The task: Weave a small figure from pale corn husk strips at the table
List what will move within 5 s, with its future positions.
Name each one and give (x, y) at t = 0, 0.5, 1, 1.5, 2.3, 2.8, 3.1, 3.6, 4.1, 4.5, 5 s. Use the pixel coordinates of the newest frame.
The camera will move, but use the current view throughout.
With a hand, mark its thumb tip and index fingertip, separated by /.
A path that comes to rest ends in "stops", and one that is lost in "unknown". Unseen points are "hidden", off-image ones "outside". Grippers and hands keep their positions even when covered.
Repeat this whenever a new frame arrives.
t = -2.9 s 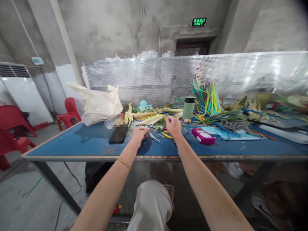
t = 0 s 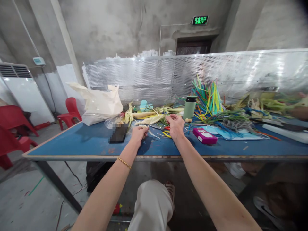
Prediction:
left hand: (150, 128)/(147, 131) (150, 128)/(148, 131) (150, 128)/(148, 131) (153, 129)/(151, 132) (152, 130)/(151, 134) (154, 131)/(153, 134) (154, 129)/(153, 133) (156, 129)/(152, 133) stops
right hand: (166, 116)/(171, 115) (168, 117)/(171, 116) (167, 117)/(167, 116) (151, 126)/(152, 129) (152, 128)/(152, 130) (150, 127)/(152, 129) (151, 126)/(154, 128) (151, 125)/(154, 129) (153, 126)/(157, 130) (152, 125)/(156, 129) (152, 125)/(155, 128)

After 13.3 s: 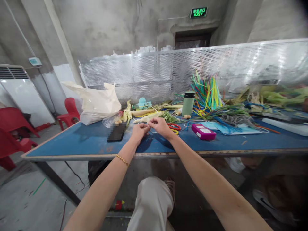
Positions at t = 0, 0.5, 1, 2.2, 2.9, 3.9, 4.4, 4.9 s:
left hand: (152, 128)/(150, 129) (152, 128)/(151, 130) (152, 127)/(149, 130) (149, 123)/(151, 127) (145, 127)/(143, 125) (154, 121)/(154, 124) (153, 124)/(150, 125) (151, 124)/(149, 127)
right hand: (148, 124)/(149, 126) (150, 124)/(150, 126) (151, 122)/(152, 128) (153, 123)/(153, 124) (155, 114)/(159, 119) (151, 120)/(154, 124) (152, 122)/(152, 125) (152, 123)/(153, 126)

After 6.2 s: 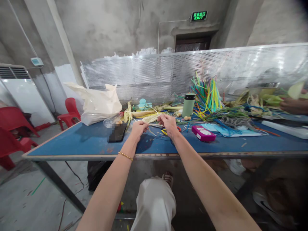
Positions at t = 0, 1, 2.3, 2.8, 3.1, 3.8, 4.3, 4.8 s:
left hand: (150, 125)/(148, 127) (152, 126)/(149, 128) (152, 128)/(151, 127) (152, 129)/(150, 130) (152, 127)/(150, 128) (148, 124)/(146, 125) (150, 127)/(149, 130) (152, 129)/(152, 133)
right hand: (159, 114)/(158, 118) (151, 126)/(152, 130) (153, 125)/(154, 129) (151, 126)/(153, 128) (151, 124)/(153, 127) (152, 122)/(152, 125) (151, 122)/(151, 124) (149, 123)/(152, 121)

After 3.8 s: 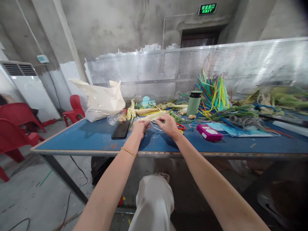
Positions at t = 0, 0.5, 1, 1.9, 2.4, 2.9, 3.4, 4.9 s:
left hand: (152, 121)/(149, 123) (154, 125)/(153, 128) (156, 127)/(155, 131) (153, 126)/(153, 129) (152, 125)/(152, 127) (152, 127)/(152, 128) (154, 124)/(152, 127) (156, 122)/(154, 122)

